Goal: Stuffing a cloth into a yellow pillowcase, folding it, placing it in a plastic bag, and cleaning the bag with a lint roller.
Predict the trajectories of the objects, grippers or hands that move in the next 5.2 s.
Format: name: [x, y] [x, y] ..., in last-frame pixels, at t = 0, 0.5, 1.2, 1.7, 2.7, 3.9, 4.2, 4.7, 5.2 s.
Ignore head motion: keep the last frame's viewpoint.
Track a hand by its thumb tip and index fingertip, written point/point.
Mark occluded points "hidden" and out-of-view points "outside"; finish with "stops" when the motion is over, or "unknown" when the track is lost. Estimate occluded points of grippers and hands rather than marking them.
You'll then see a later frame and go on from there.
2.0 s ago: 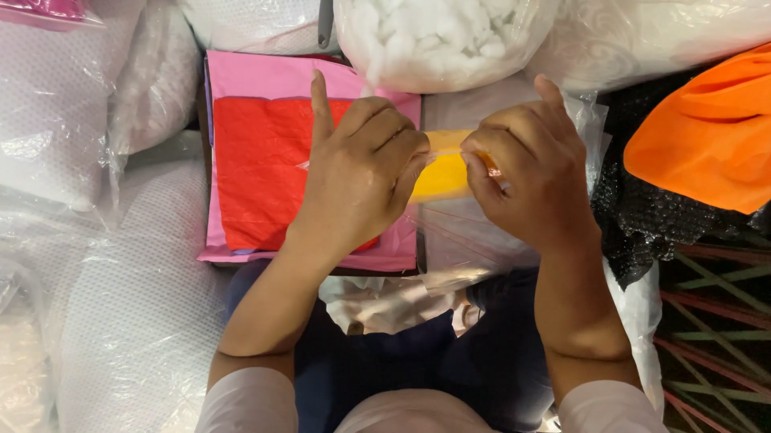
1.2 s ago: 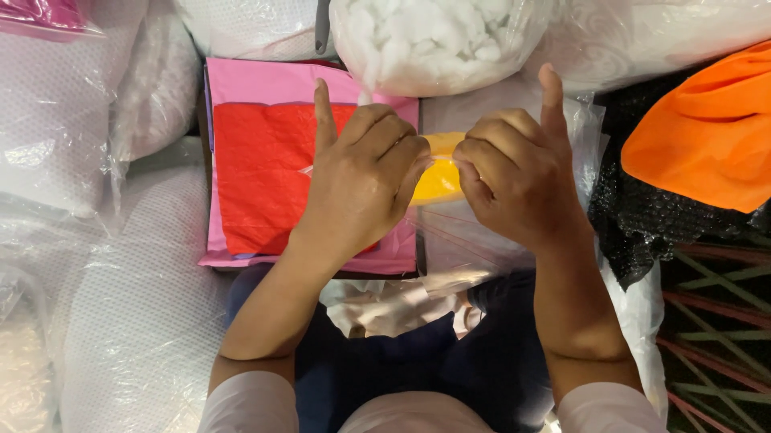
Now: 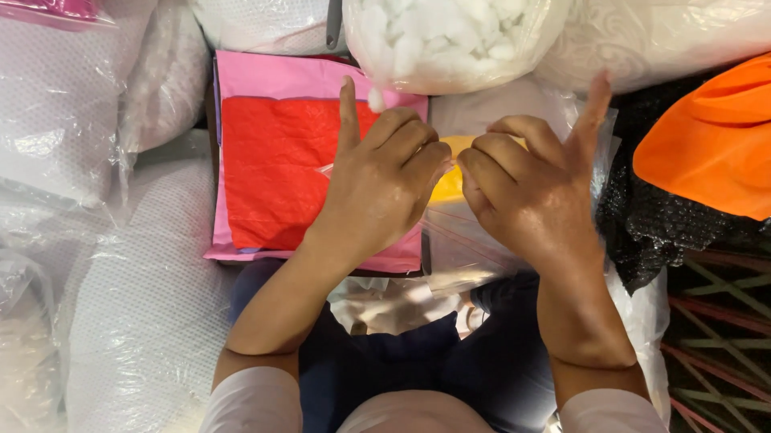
clear zip bag with yellow pillowcase: [451, 173] [447, 173] [448, 174] [448, 174] [465, 165] [466, 179] [467, 183] [466, 191] [462, 197]
left hand: [450, 149]/[435, 159] [439, 148]/[430, 158] [443, 151]/[430, 156] [441, 153]/[429, 154] [400, 155]/[405, 121] [405, 138]/[410, 134] [414, 145]/[419, 138] [416, 148]/[425, 143] [428, 157]/[436, 151]
right hand: [472, 139]/[476, 167] [467, 150]/[471, 156] [470, 145]/[473, 163] [463, 148]/[468, 165] [488, 134]/[481, 147] [480, 139]/[480, 143] [483, 141]/[483, 151] [476, 153]/[478, 153] [479, 154]/[478, 162]

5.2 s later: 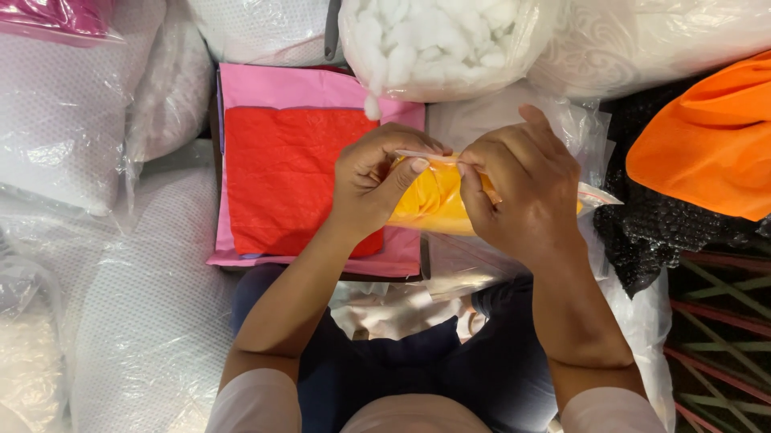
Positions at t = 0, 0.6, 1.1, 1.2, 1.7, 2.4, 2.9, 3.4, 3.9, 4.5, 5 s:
clear zip bag with yellow pillowcase: [458, 200] [456, 203] [452, 205] [449, 208] [448, 208] [447, 212] [444, 213] [441, 211] [445, 211] [447, 205] [448, 199]
left hand: [424, 161]/[431, 155] [430, 164]/[439, 160] [422, 167]/[432, 161] [422, 168]/[434, 163] [429, 173]/[438, 164] [429, 178]/[436, 169] [435, 180]/[442, 170] [426, 173]/[430, 166] [413, 166]/[424, 162] [424, 166]/[425, 165] [416, 158]/[416, 156]
right hand: [473, 158]/[472, 166] [474, 160]/[471, 171] [464, 167]/[466, 171] [461, 167]/[465, 165] [467, 165]/[460, 175] [459, 168]/[458, 176] [459, 165]/[454, 177] [454, 164]/[450, 170] [451, 160]/[447, 163] [454, 163]/[457, 167] [475, 161]/[467, 175]

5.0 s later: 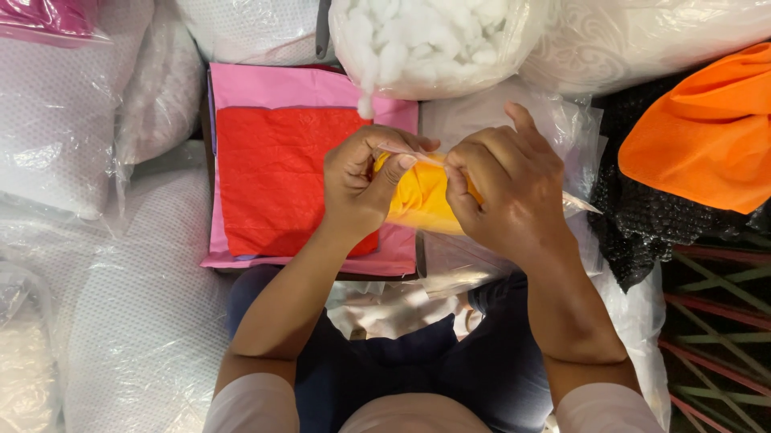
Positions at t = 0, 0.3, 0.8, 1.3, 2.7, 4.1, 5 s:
clear zip bag with yellow pillowcase: [441, 196] [442, 188] [428, 177] [419, 170] [402, 161] [405, 163] [439, 168]
left hand: [407, 155]/[408, 154] [390, 146]/[395, 142] [374, 133]/[371, 128] [355, 122]/[348, 118] [299, 93]/[299, 103] [289, 88]/[290, 109] [302, 106]/[327, 88]
right hand: [467, 158]/[459, 172] [469, 151]/[464, 158] [478, 139]/[481, 152] [510, 133]/[517, 149] [513, 137]/[504, 128] [528, 100]/[528, 110] [447, 216]/[431, 166]

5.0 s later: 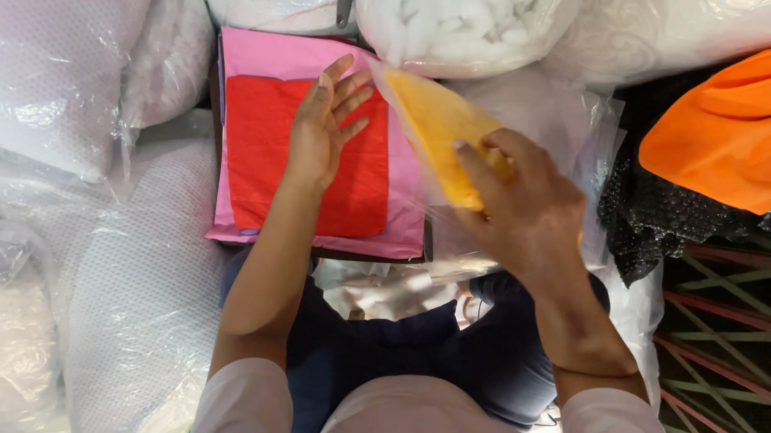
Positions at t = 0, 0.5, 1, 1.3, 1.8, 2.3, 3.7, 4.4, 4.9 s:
clear zip bag with yellow pillowcase: [464, 150] [451, 181] [449, 187] [441, 191] [415, 197] [413, 182] [404, 167] [450, 181] [455, 174]
lint roller with gray handle: [343, 11] [343, 11] [343, 11] [343, 11] [343, 11] [343, 11] outside [570, 173] [431, 217]
small white stuffing tuft: hidden [412, 108] [412, 108] [412, 106] [428, 123] hidden hidden hidden hidden
left hand: [324, 77]/[350, 60] [416, 179]/[404, 137] [415, 192]/[410, 144] [406, 192]/[413, 149] [389, 168]/[400, 133] [414, 187]/[399, 130] [391, 186]/[367, 145] [391, 168]/[377, 133] [390, 198]/[362, 161]
right hand: [466, 202]/[457, 148] [429, 183]/[430, 145] [435, 164]/[434, 139] [414, 111]/[405, 98] [436, 122]/[429, 113] [498, 70]/[509, 35] [306, 23]/[296, 15] [528, 220]/[520, 195] [454, 251]/[460, 237]

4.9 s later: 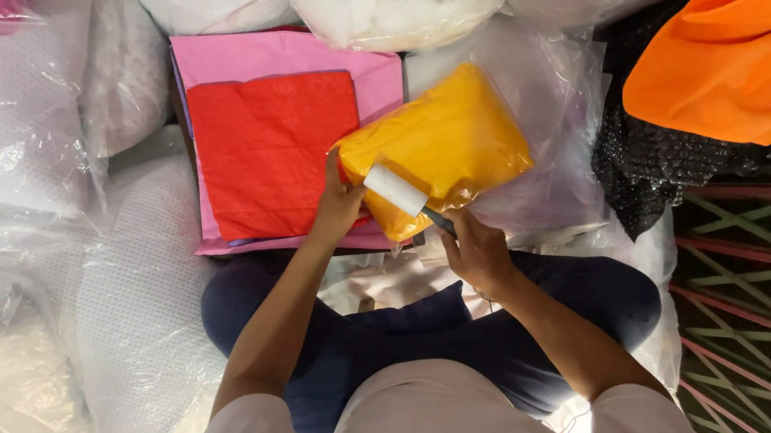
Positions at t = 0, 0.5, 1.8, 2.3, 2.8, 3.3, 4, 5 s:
clear zip bag with yellow pillowcase: [434, 147] [435, 149] [423, 132] [411, 131] [418, 139] [472, 168] [443, 128] [435, 141]
lint roller with gray handle: [407, 197] [448, 129] [411, 213] [502, 142] [559, 111] [585, 103] [450, 156] [521, 88]
left hand: [369, 182]/[337, 149] [385, 162]/[357, 144] [344, 137]/[338, 136] [332, 133]/[335, 139] [335, 142]/[339, 138] [381, 207]/[369, 191] [388, 187]/[351, 153] [401, 195]/[362, 165]
right hand: [444, 227]/[448, 212] [478, 175]/[483, 163] [448, 239]/[449, 224] [498, 201]/[505, 191] [551, 169]/[547, 165] [559, 157]/[553, 158] [477, 199]/[485, 186] [523, 128]/[532, 127]

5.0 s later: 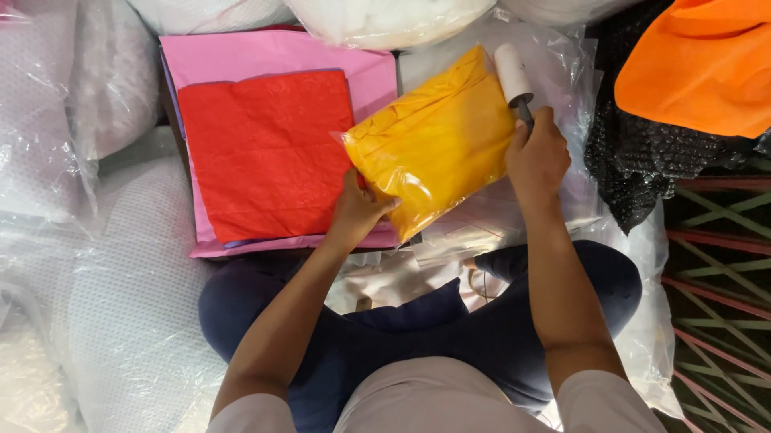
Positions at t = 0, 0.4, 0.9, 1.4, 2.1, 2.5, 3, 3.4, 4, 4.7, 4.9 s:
clear zip bag with yellow pillowcase: [431, 141] [431, 137] [420, 123] [413, 124] [411, 154] [403, 139] [454, 140] [431, 126] [426, 132] [415, 138] [425, 126]
lint roller with gray handle: [517, 87] [480, 113] [434, 164] [432, 170] [471, 96] [451, 133] [563, 101] [542, 106] [506, 95] [502, 90] [425, 184]
left hand: [398, 195]/[358, 166] [385, 171]/[363, 159] [348, 153]/[345, 154] [348, 152]/[339, 151] [370, 169]/[354, 154] [350, 161]/[339, 144] [377, 204]/[351, 163] [345, 185]/[351, 157] [389, 180]/[358, 159] [378, 167]/[361, 155] [358, 160]/[354, 152]
right hand: [518, 126]/[527, 125] [492, 162]/[502, 152] [465, 207]/[469, 192] [466, 196]/[472, 185] [481, 143]/[487, 138] [475, 181]/[483, 168] [547, 158]/[543, 154] [531, 162]/[535, 157] [507, 145]/[515, 139] [506, 147]/[515, 139] [453, 215]/[453, 201]

